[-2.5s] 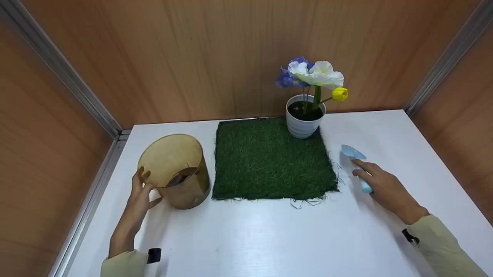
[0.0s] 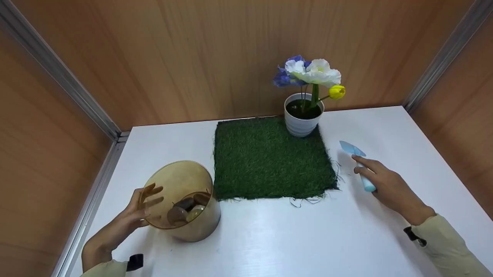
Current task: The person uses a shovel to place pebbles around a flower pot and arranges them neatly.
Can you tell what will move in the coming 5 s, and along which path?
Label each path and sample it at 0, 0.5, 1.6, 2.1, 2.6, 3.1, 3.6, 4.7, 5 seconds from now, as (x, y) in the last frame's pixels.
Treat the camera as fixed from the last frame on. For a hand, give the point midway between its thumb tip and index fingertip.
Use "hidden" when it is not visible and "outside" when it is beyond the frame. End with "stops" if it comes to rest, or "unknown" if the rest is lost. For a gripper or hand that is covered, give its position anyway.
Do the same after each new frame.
translucent amber pebble container: (183, 202) (190, 206) (207, 210) (212, 211) (219, 210) (228, 211) (241, 211) (259, 211) (261, 211)
light blue shovel: (359, 162) (360, 163) (354, 165) (351, 166) (346, 167) (341, 169) stops
round yellowish pebble: (196, 213) (202, 221) (217, 226) (223, 227) (229, 227) (236, 228) (246, 228) (260, 228) (262, 229)
oval brown pebble: hidden hidden (200, 234) (206, 235) (212, 235) (219, 235) (229, 236) (243, 234) (245, 234)
left hand: (152, 198) (159, 200) (176, 200) (183, 201) (189, 201) (199, 202) (211, 203) (228, 202) (231, 200)
right hand: (359, 179) (360, 179) (355, 182) (353, 182) (345, 181) (340, 180) (338, 178) (347, 167) (349, 164)

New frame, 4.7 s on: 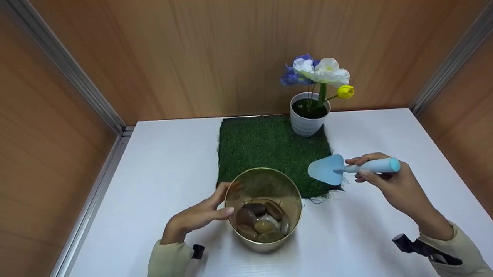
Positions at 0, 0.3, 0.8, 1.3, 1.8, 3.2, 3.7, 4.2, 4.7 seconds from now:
translucent amber pebble container: (263, 209) (266, 209) (269, 209) (275, 210) (282, 209) stops
light blue shovel: (348, 168) (348, 169) (343, 170) (347, 168) (314, 186) (294, 204) (292, 208) stops
round yellowish pebble: (264, 226) (266, 227) (269, 226) (273, 227) (279, 227) stops
oval brown pebble: (247, 232) (249, 231) (252, 231) (256, 231) (262, 231) stops
left hand: (233, 199) (236, 198) (240, 197) (246, 196) (252, 197) stops
right hand: (354, 168) (356, 164) (351, 161) (359, 158) (319, 180) (288, 205) stops

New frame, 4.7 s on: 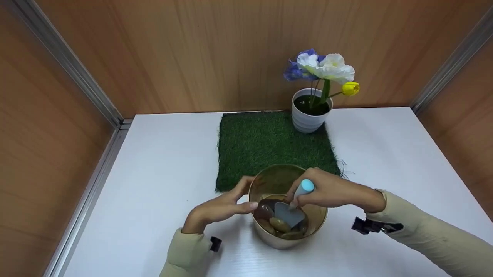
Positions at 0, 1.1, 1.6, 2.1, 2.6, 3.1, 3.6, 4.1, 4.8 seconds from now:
light blue shovel: (294, 205) (288, 213) (290, 210) (295, 209) (297, 206) (299, 204) (300, 201) (304, 197) (323, 159)
round yellowish pebble: (280, 225) hidden (276, 233) (274, 231) (272, 227) (271, 225) (271, 219) (274, 212) (289, 164)
right hand: (287, 203) (282, 210) (286, 204) (296, 194) (302, 189) (306, 188) (310, 183) (316, 179) (342, 146)

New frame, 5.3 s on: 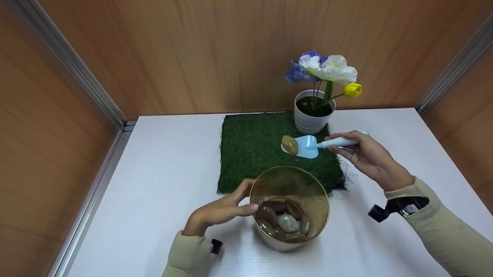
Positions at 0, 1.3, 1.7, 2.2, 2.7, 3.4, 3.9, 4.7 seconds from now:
light blue shovel: (320, 145) (304, 138) (304, 137) (304, 136) (301, 133) (304, 138) (319, 141) (306, 176)
round yellowish pebble: (290, 145) (283, 130) (284, 127) (287, 125) stops
right hand: (335, 135) (314, 133) (313, 132) (311, 130) (310, 127) (318, 128) (338, 131) (315, 165)

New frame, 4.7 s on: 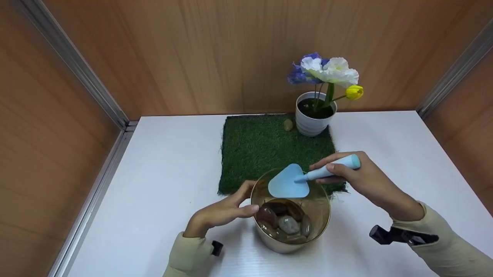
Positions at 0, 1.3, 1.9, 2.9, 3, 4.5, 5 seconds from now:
light blue shovel: (307, 177) (286, 211) (283, 212) (287, 214) (287, 213) (297, 207) (299, 204)
right hand: (316, 166) (279, 213) (277, 213) (282, 207) (282, 207) (304, 190) (308, 188)

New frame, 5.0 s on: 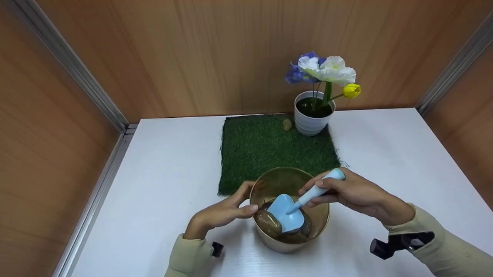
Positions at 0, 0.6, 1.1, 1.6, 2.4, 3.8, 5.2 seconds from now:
light blue shovel: (298, 204) (301, 200) (315, 182) (328, 156) (325, 145) (317, 142) (332, 148)
oval brown pebble: (268, 223) (270, 217) (282, 193) (295, 160) (298, 143) (293, 135) (293, 135)
right hand: (307, 187) (312, 183) (329, 165) (344, 143) (337, 136) (326, 133) (347, 137)

